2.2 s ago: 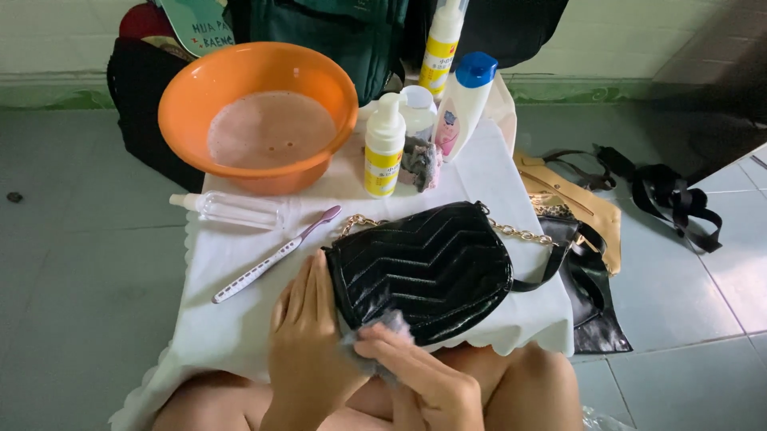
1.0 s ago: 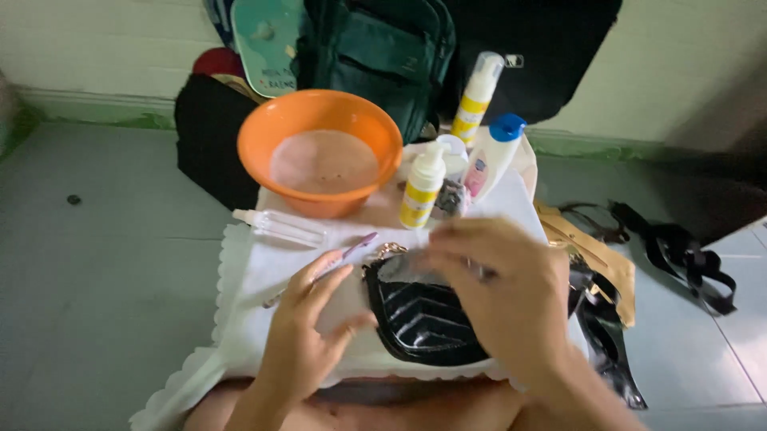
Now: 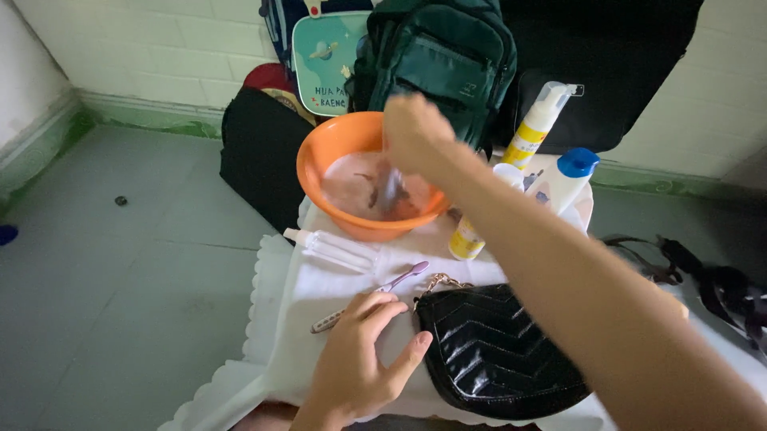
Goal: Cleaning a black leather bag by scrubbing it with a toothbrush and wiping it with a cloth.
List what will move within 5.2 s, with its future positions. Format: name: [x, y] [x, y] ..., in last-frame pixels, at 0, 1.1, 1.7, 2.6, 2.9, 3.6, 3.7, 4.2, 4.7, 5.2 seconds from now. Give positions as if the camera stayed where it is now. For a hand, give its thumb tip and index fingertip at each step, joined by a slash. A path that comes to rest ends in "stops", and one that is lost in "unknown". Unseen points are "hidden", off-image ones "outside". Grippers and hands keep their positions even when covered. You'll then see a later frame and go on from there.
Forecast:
small grey cleaning cloth: [389, 186] [390, 134] [386, 173] [395, 155] [380, 153] [359, 200] [363, 201] [391, 160] [378, 142] [372, 142]
left hand: [425, 342]/[410, 315] [428, 345]/[414, 326] [427, 339]/[414, 325] [427, 340]/[412, 330] stops
right hand: [396, 160]/[396, 151] [396, 95]/[403, 87] [402, 138]/[397, 128] [412, 104]/[410, 103] [398, 112]/[397, 110] [359, 214]/[357, 216] [364, 212]/[351, 211] [382, 157]/[375, 158] [368, 136]/[368, 158] [363, 118]/[369, 145]

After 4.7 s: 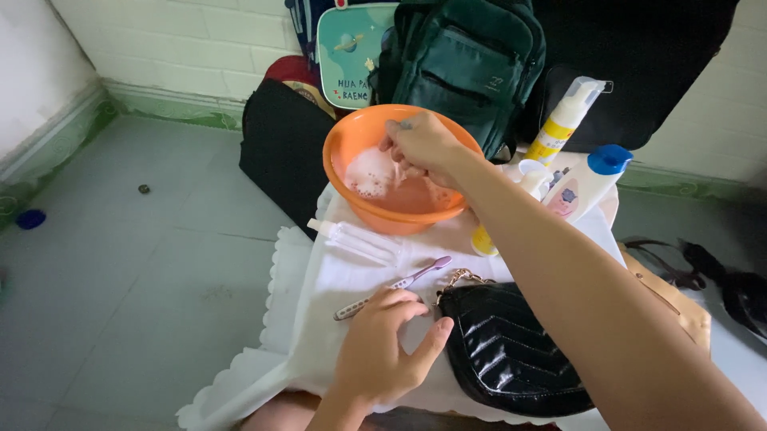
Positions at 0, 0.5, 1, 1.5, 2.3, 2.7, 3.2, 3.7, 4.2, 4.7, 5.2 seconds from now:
small grey cleaning cloth: [400, 134] [395, 134] [389, 134] [404, 114] hidden hidden hidden [402, 124] [410, 138] [419, 155] [430, 175]
right hand: [390, 128]/[390, 150] [387, 110]/[392, 137] [385, 140]/[385, 137] [394, 119]/[385, 134] [395, 82]/[406, 114] outside/[391, 38] [396, 161]/[402, 175] [384, 127]/[381, 145] [399, 93]/[417, 126] [387, 29]/[404, 23] [436, 200]/[424, 189]

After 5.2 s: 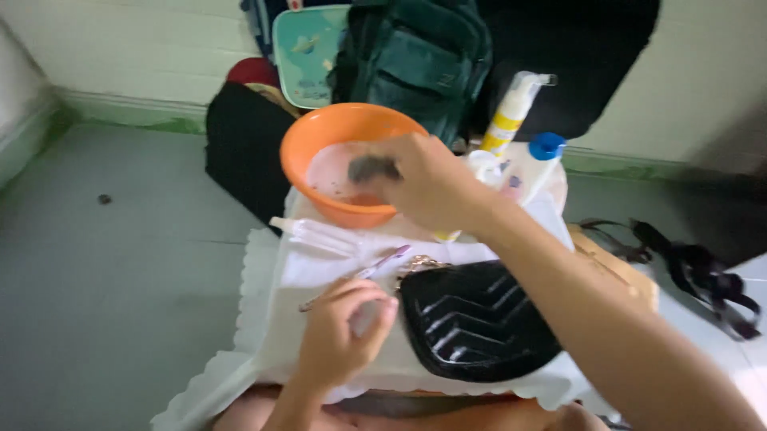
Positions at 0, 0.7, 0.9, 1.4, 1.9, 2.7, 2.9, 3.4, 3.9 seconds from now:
small grey cleaning cloth: [373, 170] [498, 366] [502, 376] [480, 373] [440, 275] [465, 386] outside [410, 368] outside
left hand: [390, 310]/[387, 305] [481, 377]/[468, 382] [487, 396]/[476, 386] [440, 356]/[460, 351] [431, 298]/[440, 261] [460, 399]/[461, 370] [500, 421]/[503, 386] [432, 406]/[434, 377] outside/[523, 394]
right hand: [380, 192]/[369, 182] [511, 363]/[512, 352] [533, 354]/[536, 337] outside [593, 350]/[598, 330] [559, 329]/[547, 322] stops

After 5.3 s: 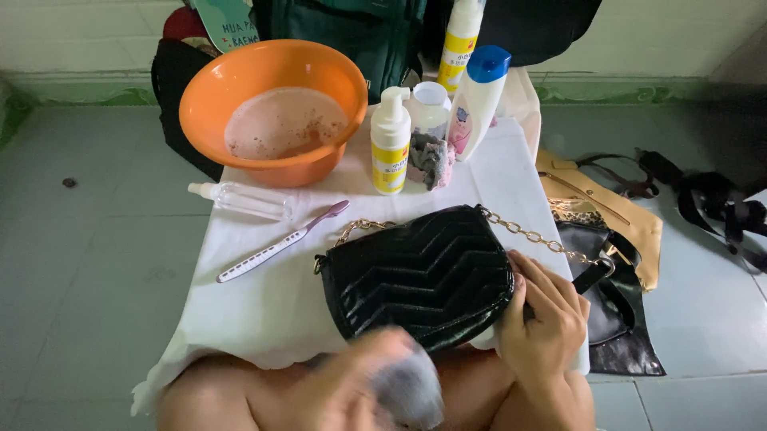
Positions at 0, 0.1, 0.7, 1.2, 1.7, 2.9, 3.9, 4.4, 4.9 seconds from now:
small grey cleaning cloth: [405, 383] [342, 312] [391, 245] [468, 233] [499, 269] [443, 338] [555, 234] [542, 238] [539, 241]
small clear spray bottle: [243, 200] [243, 200] [243, 200] [243, 200] [243, 200] [243, 200] [252, 194] [199, 193] [196, 211]
left hand: [382, 392]/[400, 352] [324, 341]/[337, 298] [388, 284]/[397, 241] [467, 271]/[487, 250] [480, 287]/[513, 270] [413, 358]/[459, 346] [239, 168]/[198, 188] [223, 195]/[164, 150] [227, 212]/[183, 169]
right hand: [518, 279]/[505, 266] [519, 278]/[505, 267] [522, 279]/[510, 264] [522, 277]/[512, 261] [523, 277]/[514, 261] [524, 281]/[513, 267] [560, 237]/[563, 247] [542, 244]/[548, 259] [537, 248]/[547, 258]

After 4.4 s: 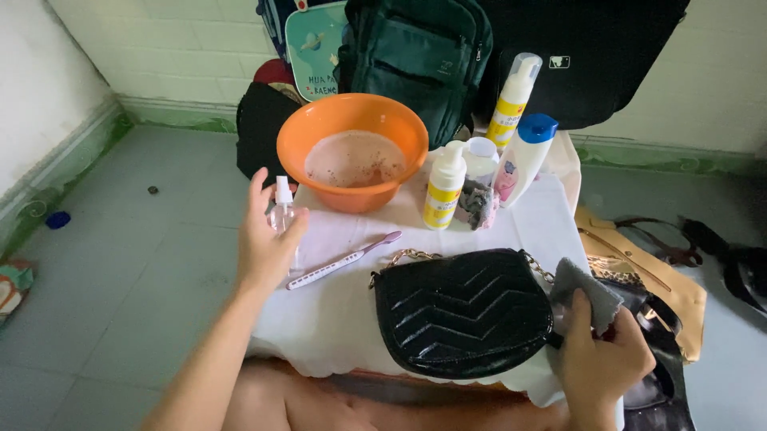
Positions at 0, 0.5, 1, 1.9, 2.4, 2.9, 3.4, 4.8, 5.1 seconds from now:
small clear spray bottle: [283, 213] [285, 227] [272, 227] [327, 313] [373, 350] [375, 372] [381, 349] [440, 273] [468, 266]
left hand: [302, 217]/[263, 175] [309, 232]/[284, 192] [276, 226]/[255, 189] [350, 309]/[342, 256] [379, 370]/[398, 314] [373, 388]/[403, 340] [375, 369]/[413, 316] [431, 288]/[472, 250] [460, 275]/[503, 239]
right hand: [585, 299]/[590, 314] [579, 302]/[589, 313] [580, 301]/[588, 312] [578, 301]/[585, 308] [581, 307]/[586, 316] [580, 308]/[586, 325] [581, 308]/[588, 328] [585, 309]/[591, 329] [585, 307]/[591, 333]

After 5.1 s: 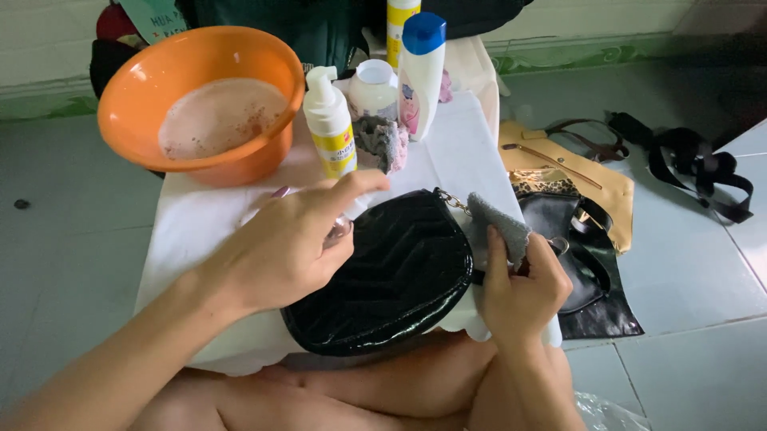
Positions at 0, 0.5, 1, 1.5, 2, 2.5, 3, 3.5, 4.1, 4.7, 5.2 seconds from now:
small clear spray bottle: [342, 224] [377, 218] [389, 242] [380, 239] [363, 219] [197, 231] [198, 273] [223, 266] [218, 298] [275, 237] hidden
left hand: [340, 235]/[376, 182] [373, 234]/[412, 185] [385, 260]/[428, 214] [375, 257]/[413, 210] [363, 230]/[393, 184] [240, 214]/[182, 173] [246, 258]/[182, 228] [246, 270]/[241, 218] [239, 300]/[246, 250] [275, 241]/[307, 187] [349, 236]/[396, 190]

